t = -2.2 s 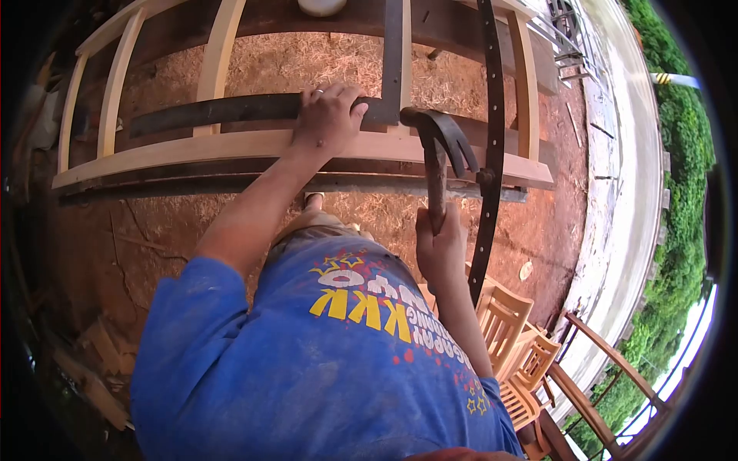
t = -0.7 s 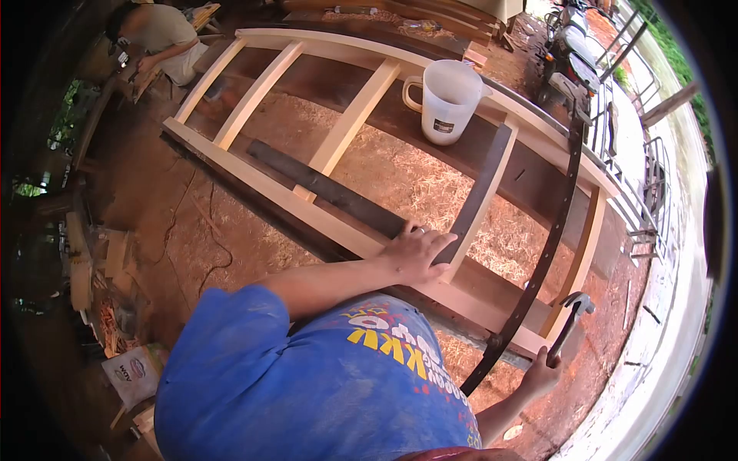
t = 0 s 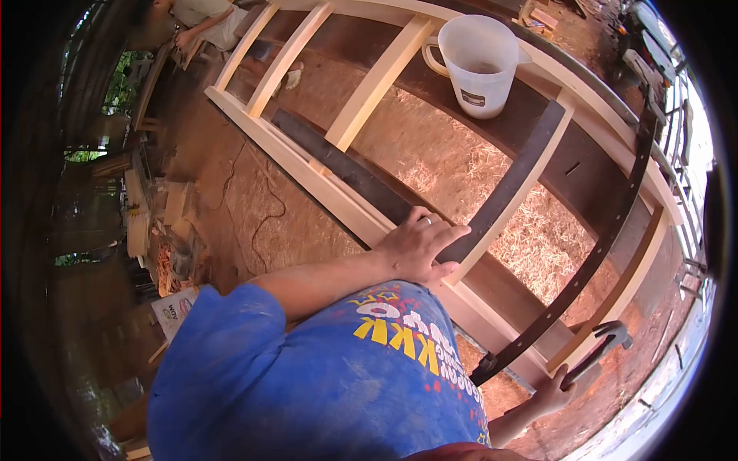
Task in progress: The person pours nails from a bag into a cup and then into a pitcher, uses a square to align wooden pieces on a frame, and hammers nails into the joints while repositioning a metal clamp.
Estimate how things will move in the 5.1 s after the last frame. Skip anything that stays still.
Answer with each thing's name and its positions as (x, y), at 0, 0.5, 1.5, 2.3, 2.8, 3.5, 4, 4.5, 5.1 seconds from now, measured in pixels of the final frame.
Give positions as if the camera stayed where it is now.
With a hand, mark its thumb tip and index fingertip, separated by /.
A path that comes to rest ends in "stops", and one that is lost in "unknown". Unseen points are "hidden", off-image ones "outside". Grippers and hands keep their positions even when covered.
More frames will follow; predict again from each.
claw hammer: (595, 355) (598, 355) (595, 340) (583, 355) stops
long metal bar clamp: (600, 254) (600, 254) (600, 254) (512, 358) (526, 340) (494, 377) stops
left hand: (452, 267)/(468, 227) (456, 266)/(470, 231) (454, 262)/(471, 229) (442, 274)/(456, 268) (441, 278)/(445, 272) (380, 402)/(392, 392) (378, 414)/(392, 413) (373, 409)/(389, 406) (365, 356)/(376, 338)
right hand: (567, 364)/(564, 376) (571, 364)/(565, 375) (559, 377)/(574, 385) (410, 408)/(426, 419) (412, 409)/(423, 416) (338, 397)/(332, 408) (330, 404)/(329, 422) (333, 402)/(335, 415) (449, 403)/(469, 404)

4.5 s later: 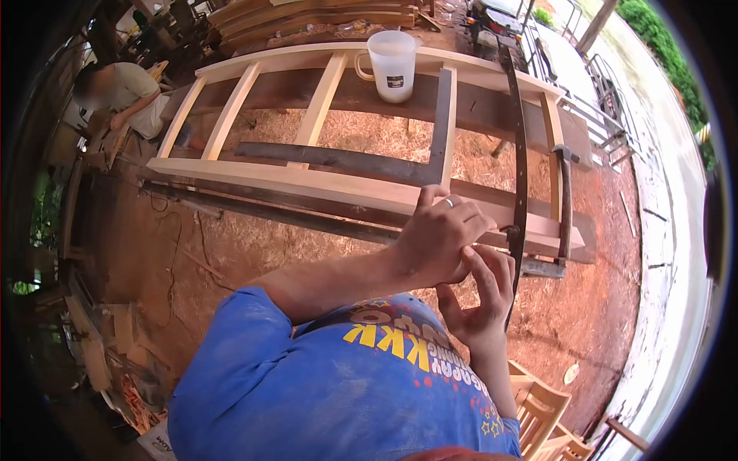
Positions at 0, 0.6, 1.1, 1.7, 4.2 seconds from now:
long metal bar clamp: (521, 173) (521, 173) (513, 121) (517, 57) hidden
left hand: (480, 252)/(488, 225) (431, 238)/(428, 221) (414, 77)/(425, 96) (485, 27)/(472, 29) unknown
right hand: (443, 285)/(465, 248) (518, 257)/(530, 251) (515, 256)/(511, 272) (518, 171)/(530, 164) unknown

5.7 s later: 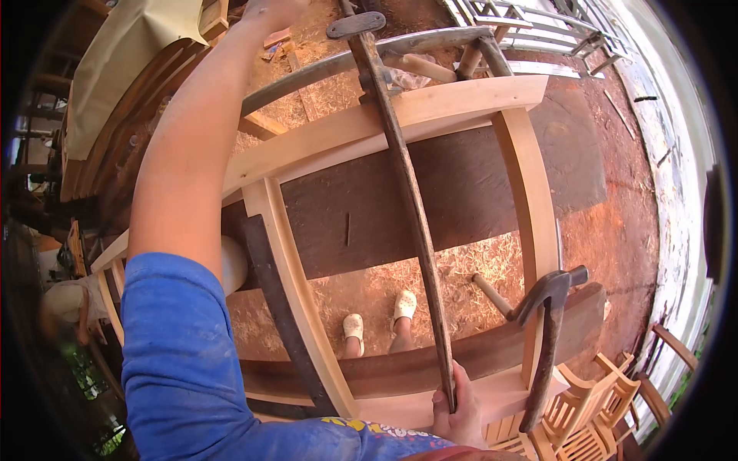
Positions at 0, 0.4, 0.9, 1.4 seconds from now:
long metal bar clamp: (422, 236) (422, 244) (418, 242) (406, 249)

